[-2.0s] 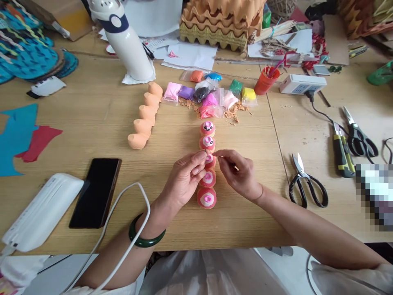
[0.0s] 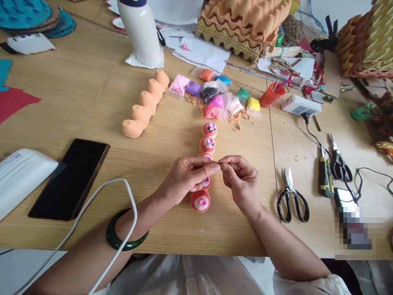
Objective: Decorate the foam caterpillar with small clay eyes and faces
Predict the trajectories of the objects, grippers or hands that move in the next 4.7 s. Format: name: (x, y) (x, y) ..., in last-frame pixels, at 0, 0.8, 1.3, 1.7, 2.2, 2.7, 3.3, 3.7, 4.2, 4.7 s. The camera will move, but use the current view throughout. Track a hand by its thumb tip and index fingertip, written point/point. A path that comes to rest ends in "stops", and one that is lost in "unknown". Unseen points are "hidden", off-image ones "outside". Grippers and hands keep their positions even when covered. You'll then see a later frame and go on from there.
left hand: (225, 165)/(217, 175) (221, 160)/(216, 175) (222, 162)/(217, 171) (218, 166)/(219, 169) (219, 167)/(219, 169) (216, 159)/(216, 166) (215, 159)/(211, 174) (218, 161)/(216, 167) (217, 164)/(221, 153) (216, 164)/(217, 166)
right hand: (220, 164)/(220, 165) (221, 162)/(218, 163) (219, 163)/(218, 165) (220, 165)/(218, 165) (220, 167)/(214, 166) (220, 162)/(217, 161) (217, 162)/(218, 165) (217, 164)/(215, 162) (225, 158)/(224, 166) (223, 158)/(221, 173)

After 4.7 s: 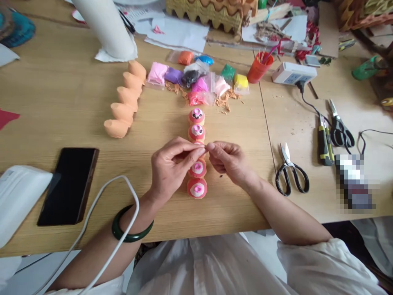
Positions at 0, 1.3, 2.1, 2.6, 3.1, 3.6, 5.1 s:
left hand: (204, 149)/(205, 151) (202, 145)/(203, 147) (208, 153)/(215, 146) (205, 151)/(212, 146) (209, 154)/(215, 143) (211, 153)/(204, 158) (209, 152)/(204, 154)
right hand: (207, 142)/(211, 158) (211, 146)/(211, 149) (207, 150)/(207, 155) (207, 147)/(209, 158) (209, 146)/(213, 158) stops

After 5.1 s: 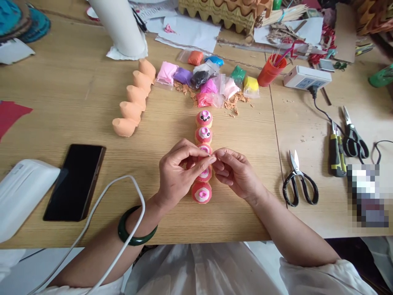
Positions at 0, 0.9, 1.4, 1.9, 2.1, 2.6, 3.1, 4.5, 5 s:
left hand: (217, 157)/(211, 159) (217, 161)/(220, 149) (214, 157)/(218, 151) (214, 156)/(210, 160) (215, 157)/(214, 158) (216, 160)/(222, 146) (214, 156)/(213, 157) (209, 153)/(215, 149) (210, 155)/(216, 152)
right hand: (216, 151)/(220, 164) (217, 152)/(216, 163) (215, 154)/(213, 162) (215, 152)/(215, 162) (215, 153)/(214, 163) (218, 151)/(217, 162) (216, 151)/(215, 165) (217, 149)/(215, 159) (218, 150)/(217, 153)

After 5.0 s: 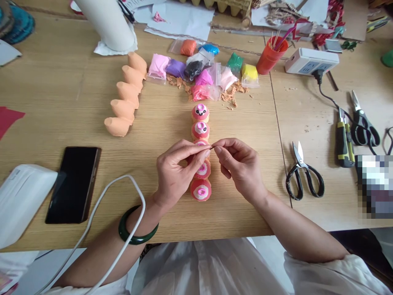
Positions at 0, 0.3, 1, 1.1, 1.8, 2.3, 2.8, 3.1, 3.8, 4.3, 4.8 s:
left hand: (207, 151)/(213, 147) (209, 151)/(213, 149) (213, 151)/(212, 159) (213, 152)/(211, 159) (210, 150)/(210, 155) (208, 149)/(214, 144) (210, 151)/(216, 147) (210, 151)/(215, 146) (208, 150)/(214, 146) stops
right hand: (213, 145)/(214, 148) (213, 149)/(212, 149) (214, 155)/(205, 155) (215, 156)/(205, 155) (208, 151)/(209, 157) (213, 147)/(214, 157) (213, 146)/(213, 157) (211, 149)/(213, 159) (211, 147)/(213, 155) stops

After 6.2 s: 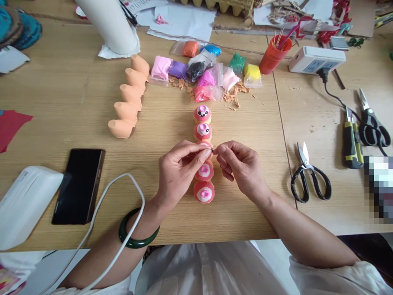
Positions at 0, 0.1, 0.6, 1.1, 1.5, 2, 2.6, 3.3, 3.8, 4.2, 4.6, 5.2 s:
tiny black clay eye piece: (212, 150) (208, 146) (199, 133) (198, 130) (200, 130) (201, 131) (200, 131) (197, 132) (200, 134) (201, 135) stops
left hand: (210, 150)/(212, 150) (206, 146)/(206, 146) (200, 133)/(199, 134) (199, 130)/(199, 131) (200, 132)/(200, 132) (201, 132)/(202, 131) (201, 132)/(201, 132) (199, 132)/(197, 133) (199, 133)/(199, 134) (203, 135)/(202, 137) stops
right hand: (217, 144)/(216, 155) (223, 138)/(218, 152) (220, 136)/(217, 145) (216, 124)/(214, 125) (215, 128)/(210, 126) (212, 129)/(209, 130) (214, 130)/(207, 127) (213, 129)/(207, 128) (209, 133)/(206, 133) (201, 139)/(202, 138) (202, 137)/(204, 134) (202, 138)/(206, 139)

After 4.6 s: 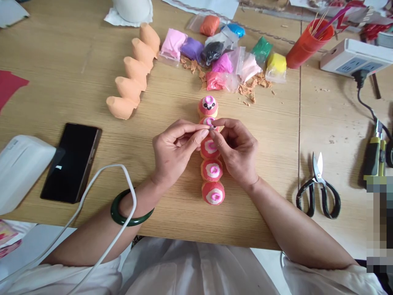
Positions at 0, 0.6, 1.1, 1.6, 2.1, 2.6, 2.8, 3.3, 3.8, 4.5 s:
left hand: (210, 129)/(210, 130) (211, 132)/(211, 129) (209, 131)/(212, 131) (210, 131)/(210, 132) (210, 131)/(208, 132) (211, 130)/(209, 131) (208, 129)/(207, 131) (208, 128)/(205, 129) (208, 127)/(204, 129) (207, 124)/(202, 124)
right hand: (209, 131)/(211, 128) (209, 131)/(213, 133) (207, 131)/(213, 134) (206, 131)/(211, 133) (204, 132)/(210, 136) (206, 130)/(211, 135) (210, 126)/(213, 132) (219, 122)/(219, 124) (217, 126)/(214, 122) (217, 129)/(213, 123)

